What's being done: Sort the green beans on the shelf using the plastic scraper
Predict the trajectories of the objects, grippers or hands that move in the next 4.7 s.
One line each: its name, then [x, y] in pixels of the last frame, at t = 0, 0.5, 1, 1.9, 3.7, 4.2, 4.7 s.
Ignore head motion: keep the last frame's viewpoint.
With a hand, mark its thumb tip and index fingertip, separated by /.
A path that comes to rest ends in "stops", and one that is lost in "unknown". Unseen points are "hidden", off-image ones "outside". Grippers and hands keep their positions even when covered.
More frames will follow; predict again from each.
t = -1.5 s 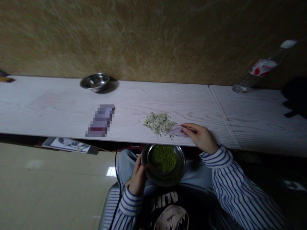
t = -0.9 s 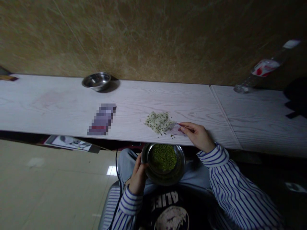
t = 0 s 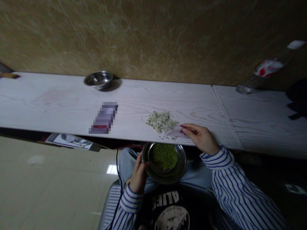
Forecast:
clear plastic scraper: [175, 132] [183, 137] [174, 136] [181, 138] [162, 125] [167, 119] [172, 114]
steel bowl of green beans: [164, 162] [166, 162] [162, 161] [159, 166] hidden [160, 163] [161, 163]
left hand: [148, 161]/[146, 149] [150, 160]/[147, 148] [146, 161]/[143, 149] [142, 171]/[142, 158] unknown
right hand: [182, 129]/[179, 126] [190, 139]/[188, 135] [180, 139]/[178, 134] [189, 139]/[187, 134] [169, 125]/[164, 122] [173, 117]/[168, 115] [176, 113]/[174, 111]

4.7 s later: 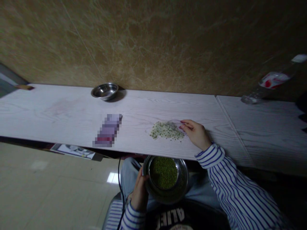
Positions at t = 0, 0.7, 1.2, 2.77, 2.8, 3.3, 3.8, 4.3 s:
clear plastic scraper: [176, 126] [174, 134] [172, 138] [183, 146] [182, 146] [180, 147] [179, 147] [178, 148]
right hand: [180, 125]/[178, 122] [179, 134]/[176, 131] [178, 138]/[173, 134] [189, 146]/[186, 142] [189, 146]/[186, 142] [187, 147]/[184, 143] [186, 147]/[183, 143] [185, 147]/[181, 143]

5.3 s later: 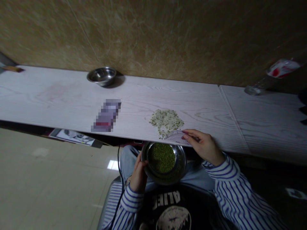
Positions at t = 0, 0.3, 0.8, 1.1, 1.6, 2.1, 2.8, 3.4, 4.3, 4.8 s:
clear plastic scraper: [177, 135] [175, 135] [179, 132] [175, 133] [173, 134] [167, 138] [168, 126] [173, 120] [172, 128] [174, 133]
right hand: [184, 136]/[180, 132] [182, 134]/[178, 130] [184, 132]/[181, 127] [182, 133]/[178, 129] [180, 134]/[176, 130] [176, 136]/[171, 133] [175, 125]/[170, 122] [179, 121]/[175, 117] [180, 128]/[176, 124] [182, 132]/[178, 128]

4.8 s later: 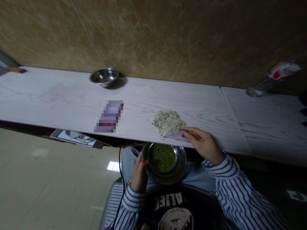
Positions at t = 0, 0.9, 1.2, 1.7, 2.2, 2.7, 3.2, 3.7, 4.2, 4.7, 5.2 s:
clear plastic scraper: [176, 134] [175, 136] [177, 135] [175, 135] [175, 129] [174, 131] [172, 132] [172, 135] [170, 137] [170, 134] [167, 134]
right hand: [185, 133]/[180, 130] [184, 135]/[180, 132] [185, 134]/[181, 130] [183, 135]/[179, 131] [182, 130]/[178, 126] [182, 131]/[178, 128] [180, 131]/[176, 128] [180, 133]/[176, 130] [178, 136]/[173, 133] [178, 133]/[174, 130] [176, 133]/[172, 129]

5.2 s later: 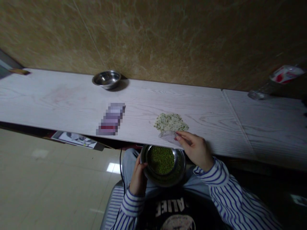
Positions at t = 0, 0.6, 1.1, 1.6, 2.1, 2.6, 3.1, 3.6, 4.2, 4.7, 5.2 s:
clear plastic scraper: [169, 137] [176, 121] [166, 120] [166, 126] [170, 129] [172, 136] [172, 133] [168, 131] [175, 125] [171, 130] [171, 132]
right hand: [179, 136]/[175, 132] [183, 122]/[179, 118] [173, 118]/[169, 115] [173, 124]/[167, 121] [178, 128]/[173, 125] [179, 134]/[175, 132] [180, 133]/[175, 129] [177, 130]/[172, 127] [182, 126]/[178, 122] [179, 130]/[174, 126] [179, 132]/[174, 128]

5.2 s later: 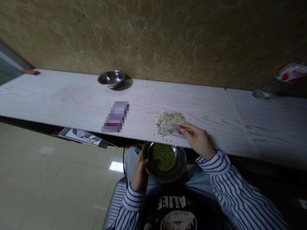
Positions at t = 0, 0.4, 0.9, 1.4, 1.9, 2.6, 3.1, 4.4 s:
clear plastic scraper: [173, 130] [176, 131] [173, 133] [176, 133] [179, 135] [173, 134] stops
right hand: [181, 130]/[177, 126] [183, 131]/[180, 128] [182, 132]/[178, 129] [183, 133]/[179, 130] [186, 135]/[183, 132] [181, 133]/[178, 130] [181, 133]/[178, 130] [180, 132]/[175, 129]

